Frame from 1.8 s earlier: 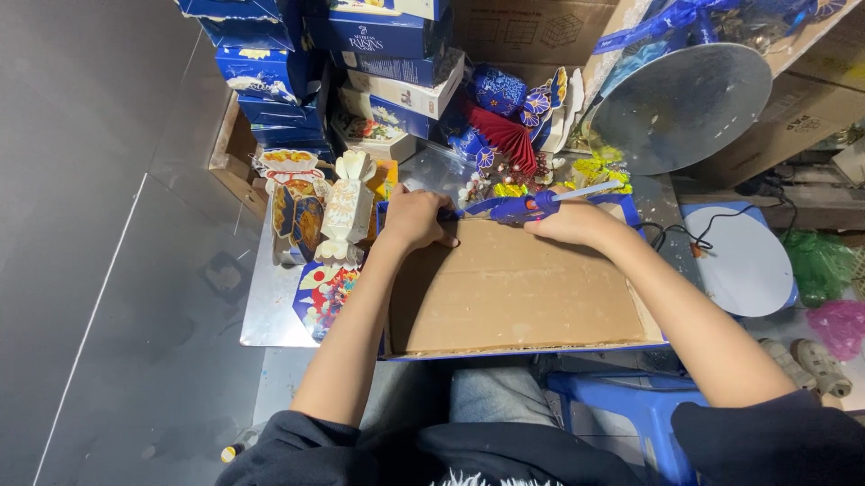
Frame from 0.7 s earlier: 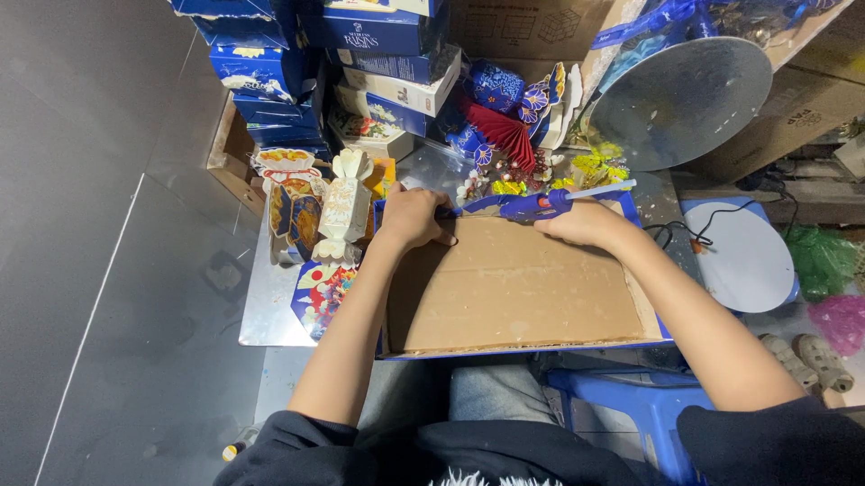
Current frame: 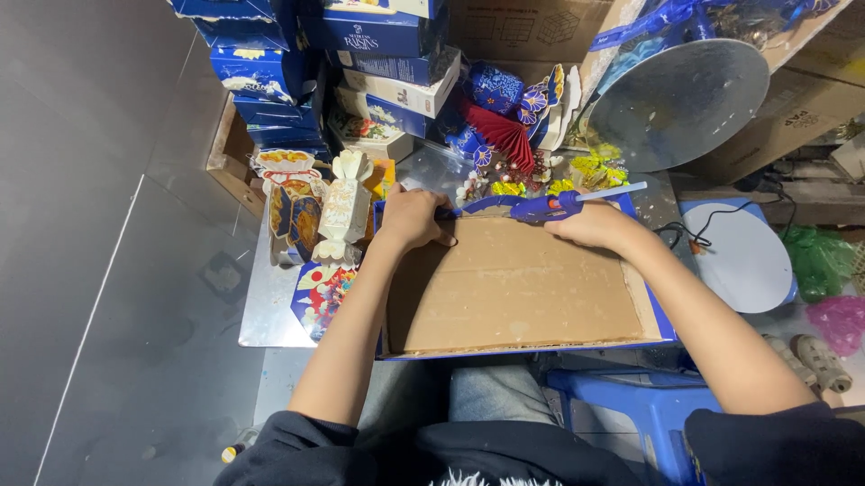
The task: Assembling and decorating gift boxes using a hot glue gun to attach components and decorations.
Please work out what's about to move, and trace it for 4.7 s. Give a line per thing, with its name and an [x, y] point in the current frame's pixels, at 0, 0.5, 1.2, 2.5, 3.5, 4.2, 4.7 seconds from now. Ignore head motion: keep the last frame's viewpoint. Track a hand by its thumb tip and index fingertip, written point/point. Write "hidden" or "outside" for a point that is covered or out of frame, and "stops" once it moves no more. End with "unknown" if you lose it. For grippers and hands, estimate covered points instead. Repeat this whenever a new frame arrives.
blue cardboard gift box tray: [516, 282] [517, 283] [517, 282] [515, 281] [525, 296] [564, 333] [563, 335]
blue hot glue gun: [549, 207] [546, 209] [548, 205] [698, 217] [754, 356] [773, 361] [710, 372]
left hand: [454, 244]/[447, 208] [452, 245]/[448, 210] [452, 245]/[448, 213] [455, 247]/[445, 213] [464, 249]/[462, 216] [482, 312]/[482, 291] [521, 335]/[505, 262]
right hand: [540, 216]/[559, 221] [529, 231]/[546, 221] [526, 227]/[549, 211] [655, 234]/[684, 263] [677, 331]/[685, 323] [709, 328]/[711, 321] [661, 347]/[678, 336]

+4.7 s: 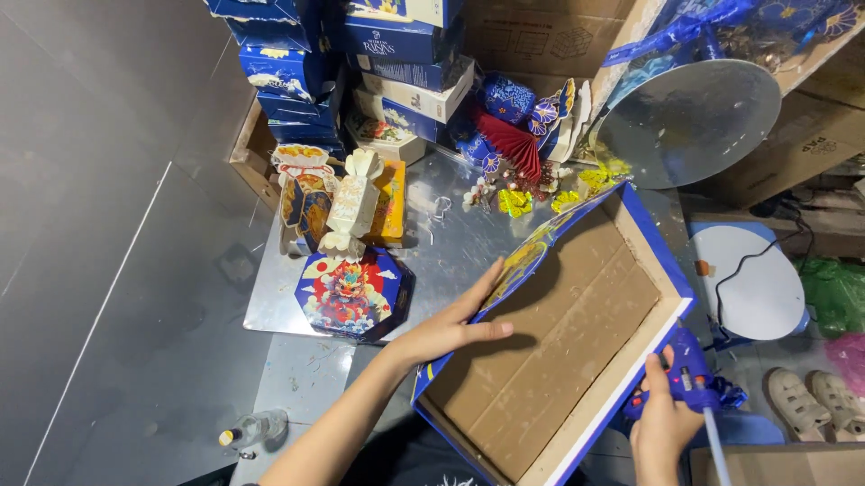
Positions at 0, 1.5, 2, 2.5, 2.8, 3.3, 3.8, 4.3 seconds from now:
blue cardboard gift box tray: [554, 337] [556, 318] [554, 317] [539, 294] [542, 291] [541, 295] [538, 294] [532, 294]
blue hot glue gun: [687, 373] [730, 173] [672, 244] [654, 227] stops
left hand: [509, 330]/[500, 260] [508, 349]/[520, 361] [508, 377]/[505, 374] [504, 363]/[493, 362] [513, 355]/[509, 356] [530, 357]/[526, 364] [529, 368]/[557, 373] [523, 365]/[552, 379]
right hand: [654, 358]/[672, 349] [701, 189]/[723, 207] [652, 266]/[674, 250] [654, 245]/[657, 252] [688, 257]/[667, 239] [550, 209]/[546, 190] [539, 220]/[527, 213] [536, 220]/[526, 211]

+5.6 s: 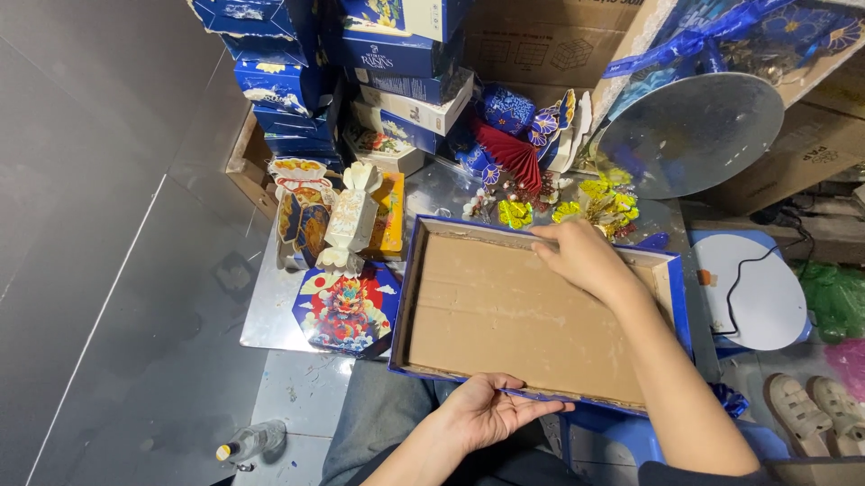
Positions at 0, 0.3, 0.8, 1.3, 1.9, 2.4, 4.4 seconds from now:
blue cardboard gift box tray: [535, 313] [535, 314] [538, 311] [542, 312] [548, 275] [699, 222] [759, 366]
left hand: [523, 389]/[550, 408] [522, 389]/[553, 405] [533, 390]/[565, 404] [475, 393]/[486, 387] [399, 372]/[423, 355] [408, 357]/[423, 351] [465, 321]/[462, 315]
right hand: [536, 249]/[529, 232] [536, 247]/[527, 233] [547, 238]/[530, 228] [552, 245]/[553, 243] [580, 197]/[580, 215] [780, 149]/[777, 148] [848, 326]/[835, 331]

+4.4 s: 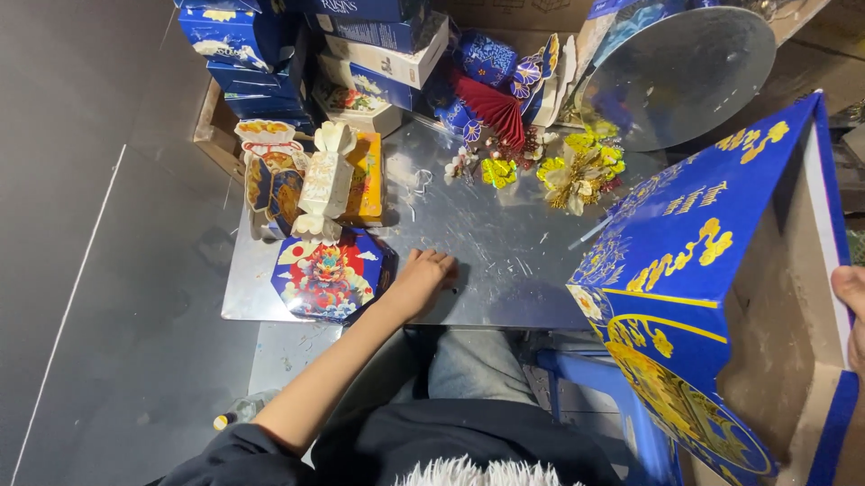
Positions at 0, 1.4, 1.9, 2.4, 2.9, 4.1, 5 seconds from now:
blue cardboard gift box tray: [743, 311] [526, 282] [499, 243] [489, 237] stops
small thin white scrap: hidden [34, 353] [21, 398] [77, 356] hidden hidden hidden
left hand: [452, 281]/[449, 276] [76, 368]/[54, 346] [29, 398]/[39, 394] [86, 366]/[83, 361] [365, 270]/[369, 225] [469, 320]/[498, 261] [443, 191]/[434, 146]
right hand: [834, 266]/[820, 272] [545, 201]/[540, 204] [502, 165]/[502, 167] [490, 159]/[488, 153] [513, 148]/[508, 124] [478, 163]/[478, 158] [477, 181]/[475, 158]

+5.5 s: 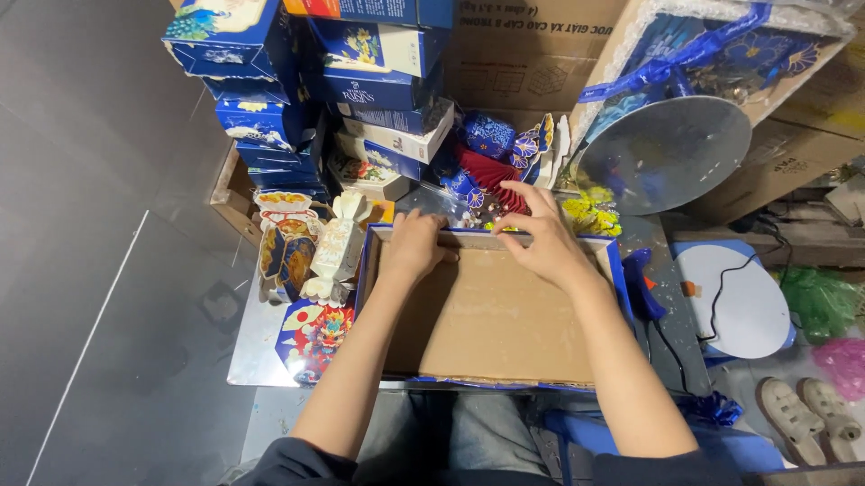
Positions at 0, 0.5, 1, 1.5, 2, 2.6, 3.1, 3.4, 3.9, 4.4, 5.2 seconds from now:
blue cardboard gift box tray: [492, 308] [496, 310] [494, 309] [504, 316] [493, 331] [494, 320] [509, 299] [504, 297] [506, 297] [508, 298] [513, 300]
left hand: [441, 257]/[444, 232] [451, 257]/[445, 232] [455, 260]/[445, 232] [488, 243]/[486, 212] [505, 233]/[503, 229] [349, 187]/[362, 217] [499, 392]/[491, 324] [496, 361]/[508, 332] [493, 363]/[509, 337] [485, 385]/[509, 337] [495, 379]/[508, 338]
right hand: [502, 245]/[497, 237] [493, 257]/[486, 256] [534, 199]/[525, 195] [514, 219]/[534, 220] [507, 226]/[519, 221] [501, 250]/[509, 245] [509, 236]/[514, 225] [505, 251]/[512, 221] [487, 247]/[510, 222] [491, 251]/[506, 220] [434, 270]/[440, 221]

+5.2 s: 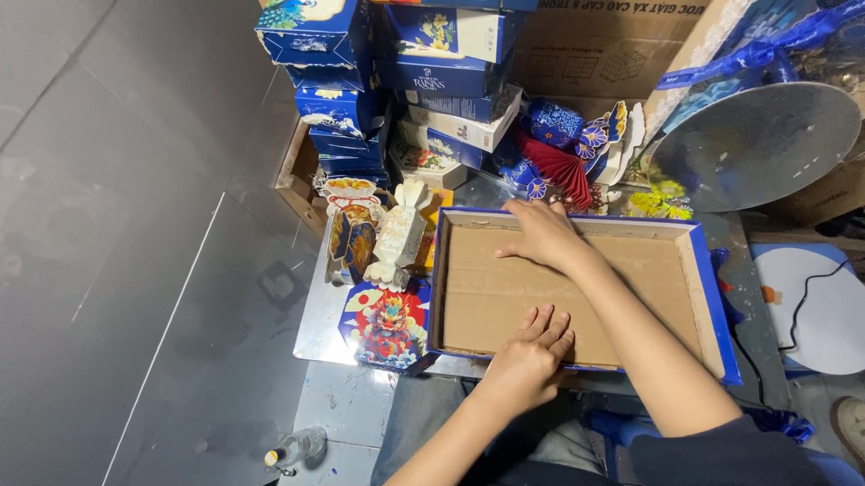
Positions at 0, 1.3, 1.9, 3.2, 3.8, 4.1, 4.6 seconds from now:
left hand: [554, 370]/[571, 330] [555, 374]/[573, 330] [555, 376]/[572, 330] [519, 354]/[509, 327] [516, 357]/[504, 332] [542, 320]/[542, 297] [559, 281]/[558, 279]
right hand: [495, 256]/[503, 208] [650, 248]/[661, 215] [659, 253]/[668, 215] [582, 298]/[564, 283] [575, 300]/[551, 280] [598, 296]/[586, 256] [661, 332]/[654, 307]

